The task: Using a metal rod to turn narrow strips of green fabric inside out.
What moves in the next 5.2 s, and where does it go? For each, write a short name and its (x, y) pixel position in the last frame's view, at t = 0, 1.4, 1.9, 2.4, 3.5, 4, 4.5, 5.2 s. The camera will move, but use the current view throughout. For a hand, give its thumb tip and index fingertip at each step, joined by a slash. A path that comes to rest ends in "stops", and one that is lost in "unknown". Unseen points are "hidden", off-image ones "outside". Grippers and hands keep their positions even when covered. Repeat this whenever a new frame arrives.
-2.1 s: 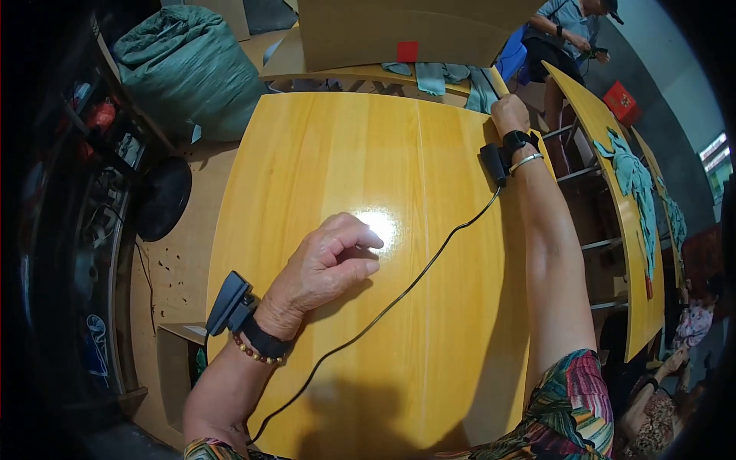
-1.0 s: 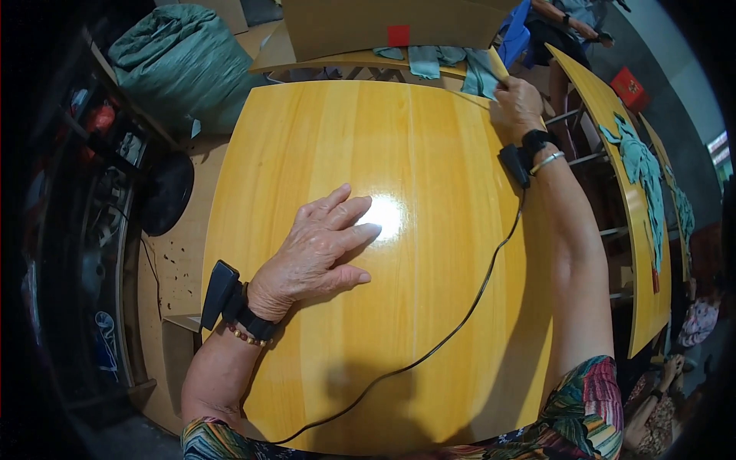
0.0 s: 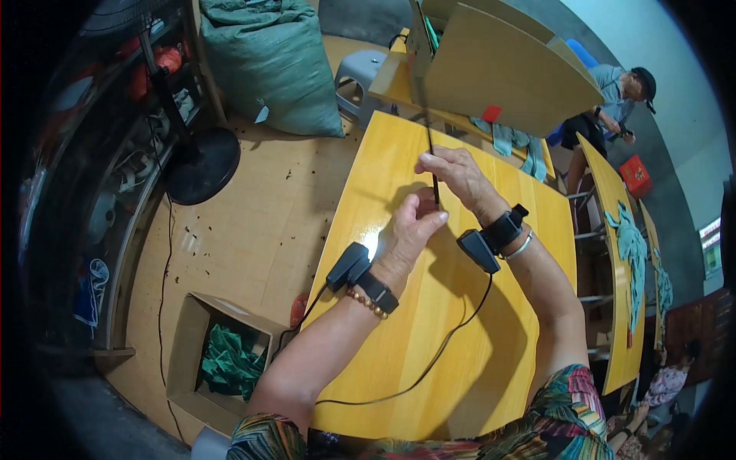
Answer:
thin dark metal rod: (429, 138) (417, 187) (428, 187) (422, 190) (401, 196) (390, 197) (384, 202) (397, 195)
left hand: (442, 211)/(437, 197) (436, 225)/(436, 230) (446, 238)/(444, 242) (441, 235)/(442, 240) (415, 231)/(416, 238) (407, 235)/(407, 238) (403, 241)/(401, 244) (415, 247)/(411, 248)
right hand: (424, 162)/(422, 174) (476, 136)/(478, 128) (488, 134)/(492, 131) (484, 127)/(486, 129) (551, 163)/(551, 164) (538, 168)/(538, 171) (533, 168)/(535, 168) (506, 135)/(519, 145)

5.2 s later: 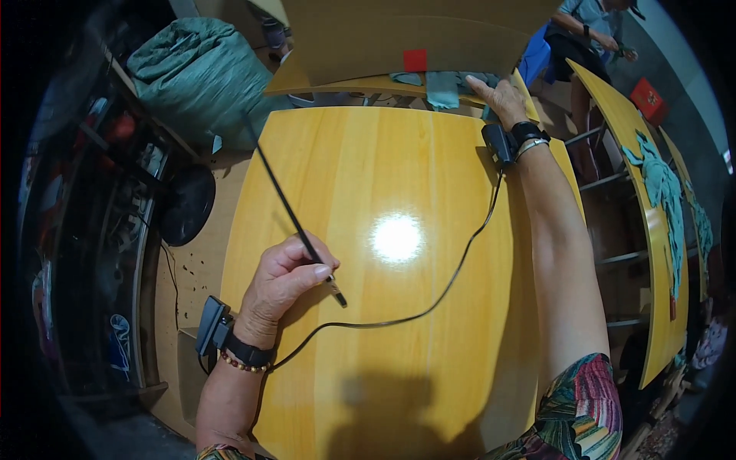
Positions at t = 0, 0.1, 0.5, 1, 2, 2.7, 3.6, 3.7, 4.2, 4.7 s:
thin dark metal rod: (290, 213) (300, 210) (314, 210) (322, 198) (312, 203) (330, 197) (311, 183) (314, 183) (216, 320) (183, 440)
green fabric strip: hidden hidden hidden hidden hidden hidden outside hidden hidden (304, 258)
green fabric strip: hidden hidden hidden hidden hidden hidden (434, 40) outside outside (468, 243)
green fabric strip: hidden hidden hidden (486, 89) (386, 336) stops
folded green fabric strip: hidden hidden hidden (487, 124) (395, 265) stops
green fabric strip: hidden hidden hidden (516, 144) (495, 331) stops
left hand: (323, 270)/(327, 269) (335, 272)/(339, 270) (344, 272)/(347, 270) (346, 253)/(349, 253) (349, 274)/(352, 270) (359, 268)/(357, 268) (349, 236)/(352, 238) (350, 226)/(353, 228) (268, 357)/(275, 351) outside
right hand: (466, 84)/(491, 92) (461, 89)/(489, 92) (474, 94)/(480, 93) (499, 101)/(494, 100) (410, 91)/(431, 83) (404, 89)/(422, 87) outside outside unknown

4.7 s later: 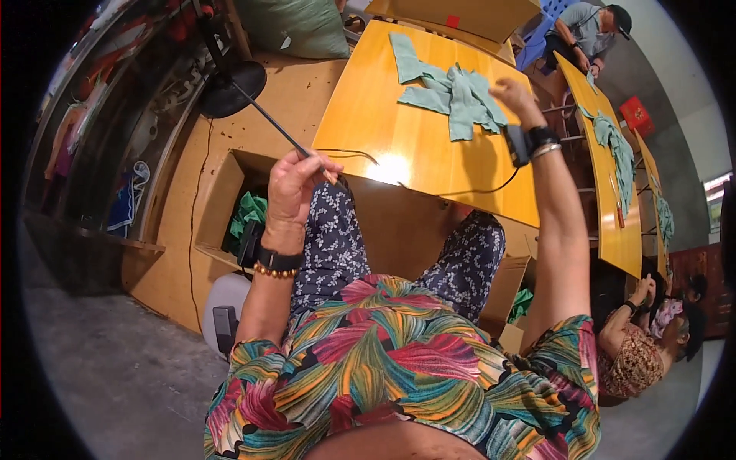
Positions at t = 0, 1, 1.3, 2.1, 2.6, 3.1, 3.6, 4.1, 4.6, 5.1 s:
thin dark metal rod: (279, 129) (317, 156) (320, 163) (288, 155) (345, 139) (470, 157) (486, 184) (459, 188) (412, 155) (431, 188)
green fabric strip: (404, 58) (404, 58) (404, 58) (396, 66) (385, 101) (385, 101) (384, 99) (388, 112) (390, 144) (392, 180)
green fabric strip: (463, 101) (464, 114) (469, 131) (472, 138) stops
green fabric strip: (424, 100) (424, 100) (439, 148) (439, 145) stops
folded green fabric strip: (436, 78) (436, 78) (434, 109) stops
left hand: (312, 159)/(320, 161) (350, 198)/(351, 201) (346, 205)/(348, 209) (329, 201)/(335, 201) (371, 173)/(376, 177) (418, 217)/(414, 221) (405, 141)/(402, 137) (385, 139)/(384, 141) (383, 169)/(380, 168) (371, 176)/(384, 182)
right hand: (483, 88)/(493, 80) (407, 113)/(416, 96) (441, 110)/(445, 102) (397, 98)/(398, 97) (389, 142)/(392, 144) (474, 156)/(456, 162) (490, 194)/(472, 200) (460, 195)/(451, 198) (402, 169)/(397, 167) (422, 197)/(418, 199)

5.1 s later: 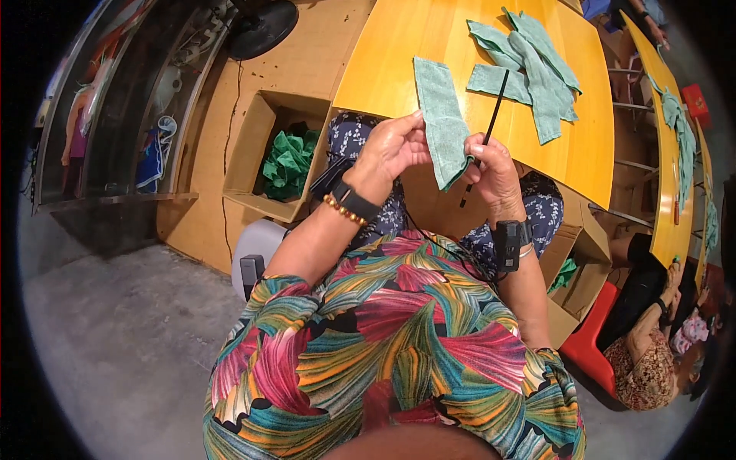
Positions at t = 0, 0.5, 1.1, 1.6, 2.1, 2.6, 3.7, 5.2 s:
thin dark metal rod: (488, 136) (485, 120) (468, 115) (479, 121) (465, 123) (466, 120) (450, 124) (459, 39)
green fabric strip: (442, 121) (437, 121) (452, 128) (452, 132) (442, 133) (448, 131) (430, 137) (367, 104)
left hand: (417, 113)/(433, 121) (433, 118)/(429, 120) (451, 122)/(454, 126) (442, 121)/(455, 121) (445, 126)/(444, 118) (441, 131)/(448, 123) (431, 146)/(438, 143) (348, 96)/(352, 83)
right hand: (476, 145)/(471, 147) (466, 139)/(468, 132) (466, 129)/(464, 127) (468, 129)/(464, 132) (454, 133)/(450, 138) (460, 129)/(457, 130) (450, 135)/(453, 141) (469, 49)/(461, 40)

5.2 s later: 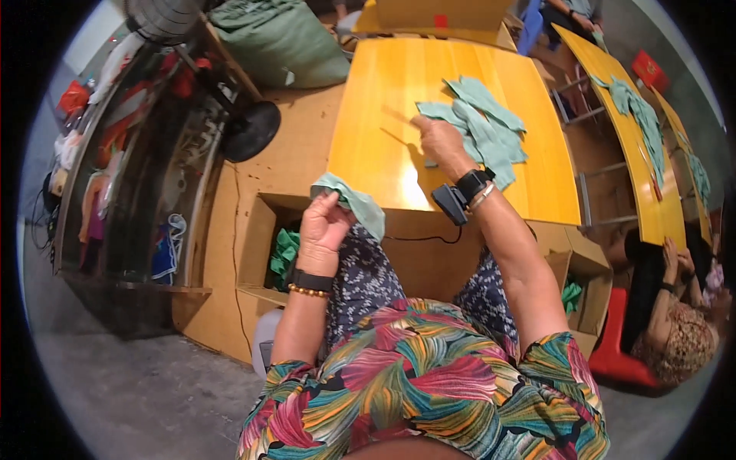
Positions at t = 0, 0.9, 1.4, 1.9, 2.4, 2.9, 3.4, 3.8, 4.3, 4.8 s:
thin dark metal rod: (416, 124) (450, 192) (437, 206) (434, 213) (434, 214) (433, 216) (412, 223) (405, 212) (421, 208) (407, 201)
green fabric strip: (351, 200) (390, 185) (393, 200) (392, 207) (393, 209) (400, 214) (395, 215) (388, 199) (390, 209) (385, 190)
left hand: (333, 196)/(335, 184) (373, 177)/(375, 166) (376, 190)/(384, 175) (383, 188)/(385, 180) (381, 191)/(384, 184) (387, 196)/(391, 191) (389, 193)/(394, 189) (384, 184)/(385, 176) (375, 184)/(384, 188) (362, 163)/(373, 165)
right hand: (427, 131)/(419, 125) (460, 200)/(455, 190) (451, 217)/(445, 205) (447, 223)/(441, 211) (449, 224)/(443, 213) (448, 225)/(441, 215) (419, 228)/(408, 228) (411, 218)/(401, 214) (432, 217)/(427, 206) (416, 209)/(405, 208)

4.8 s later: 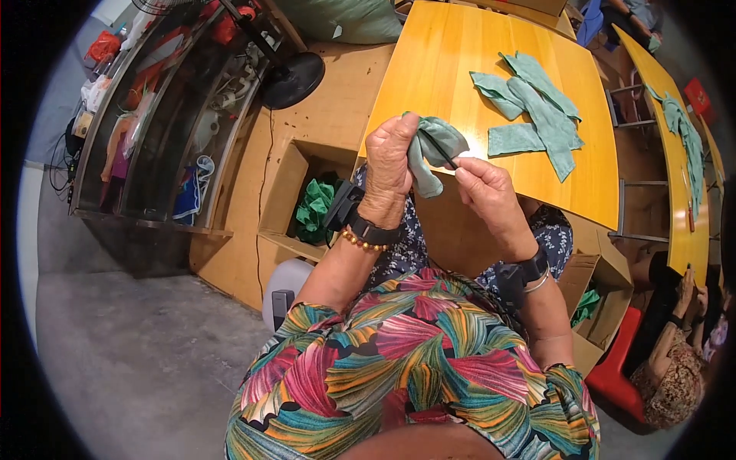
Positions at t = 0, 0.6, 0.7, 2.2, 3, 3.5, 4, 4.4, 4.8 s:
thin dark metal rod: (451, 162) (467, 172) (467, 172) (450, 179) (449, 187) (424, 172) (440, 177) (441, 181) (424, 178)
green fabric strip: (430, 147) (418, 160) (418, 160) (427, 181) (410, 170) (405, 165) stops
left hand: (409, 115)/(420, 119) (400, 126)/(409, 131) (400, 126)/(409, 132) (417, 152)/(431, 159) (402, 142)/(417, 145) (402, 143)/(420, 142) (378, 133)/(400, 138) (384, 135)/(414, 141) (396, 142)/(415, 145)
right hand: (459, 172)/(447, 169) (479, 187)/(478, 175) (479, 187)/(477, 175) (452, 188)/(451, 183) (458, 197)/(461, 197) (430, 179)/(429, 189) (445, 186)/(455, 192) (447, 191)/(450, 191) (428, 188)/(424, 200)

